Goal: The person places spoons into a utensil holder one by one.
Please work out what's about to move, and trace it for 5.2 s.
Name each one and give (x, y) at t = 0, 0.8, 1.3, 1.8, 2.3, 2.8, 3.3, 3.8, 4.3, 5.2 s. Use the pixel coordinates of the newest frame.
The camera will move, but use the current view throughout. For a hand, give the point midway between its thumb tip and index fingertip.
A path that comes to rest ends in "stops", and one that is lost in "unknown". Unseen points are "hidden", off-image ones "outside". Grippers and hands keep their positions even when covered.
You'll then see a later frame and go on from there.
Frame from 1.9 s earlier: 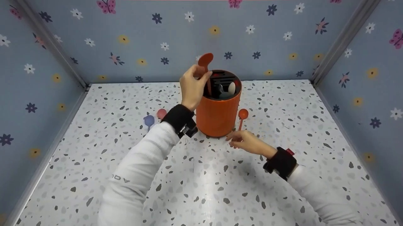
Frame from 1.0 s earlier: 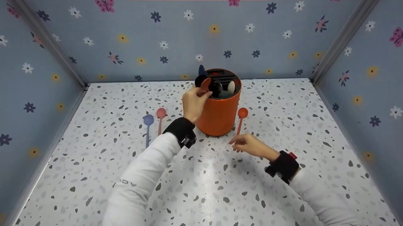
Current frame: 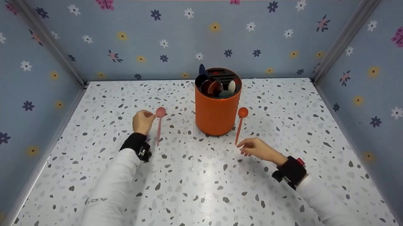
lavender spoon: (148, 127) (148, 127) (148, 127) (148, 130) (162, 130) (183, 137) (200, 145) (203, 143) (205, 132) (205, 113)
left hand: (150, 112) (144, 126) (144, 128) (146, 130) (161, 128) (183, 135) (199, 143) (204, 142) (206, 132) (205, 112)
right hand: (235, 145) (238, 147) (239, 148) (239, 149) (234, 147) (224, 147) (216, 152) (216, 156) (218, 148) (218, 131)

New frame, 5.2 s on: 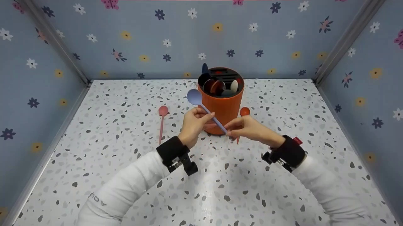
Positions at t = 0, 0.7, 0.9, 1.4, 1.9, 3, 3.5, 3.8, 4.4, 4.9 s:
lavender spoon: (207, 111) (208, 88) (208, 81) (208, 66) (212, 73) (217, 92) stops
left hand: (208, 110) (208, 88) (208, 80) (207, 67) (211, 76) (178, 95) (162, 108) (159, 112) (157, 120) (155, 124)
right hand: (220, 129) (221, 111) (223, 113) (228, 119) (230, 123) (235, 129) (240, 136) (241, 139) stops

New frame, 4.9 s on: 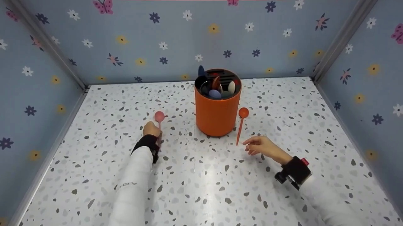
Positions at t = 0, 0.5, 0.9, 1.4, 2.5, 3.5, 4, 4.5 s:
pink spoon: (159, 125) (167, 129) (179, 130) (194, 138) (208, 140) (205, 119) (205, 107) (194, 80)
left hand: (154, 127) (164, 127) (177, 129) (195, 138) (209, 142) (209, 121) (206, 107) (197, 82)
right hand: (241, 142) (241, 142) (238, 142) (229, 145) (216, 157) (219, 137) (219, 124) (225, 125)

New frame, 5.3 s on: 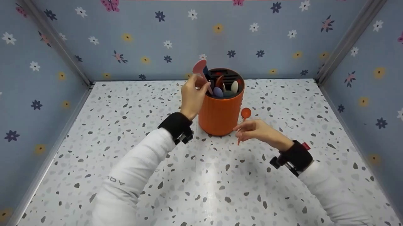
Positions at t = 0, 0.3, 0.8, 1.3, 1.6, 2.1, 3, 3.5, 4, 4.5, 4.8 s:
pink spoon: (203, 75) (204, 80) (215, 91) stops
bright orange spoon: (244, 121) (244, 121) (244, 121) (244, 121) (244, 121) (242, 124) (245, 126) (247, 126) (241, 132) (236, 137) (234, 138)
left hand: (203, 80) (205, 86) (196, 104) (194, 124) (195, 131) (194, 136) (198, 141) (203, 143) (214, 144) (223, 149) (225, 151)
right hand: (231, 130) (232, 130) (237, 128) (242, 116) (241, 115) (239, 119) (241, 124) (242, 123) (236, 127) (230, 132) (228, 133)

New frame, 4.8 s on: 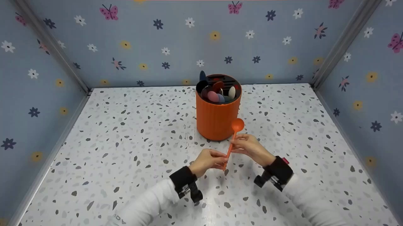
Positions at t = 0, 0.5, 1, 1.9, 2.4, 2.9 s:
bright orange spoon: (232, 143) (234, 139) (238, 129) (247, 97) (254, 73) (253, 66)
left hand: (223, 156) (225, 153) (228, 144) (231, 116) (214, 114) (207, 123)
right hand: (227, 138) (229, 134) (234, 125) (240, 96) (248, 72) (248, 61)

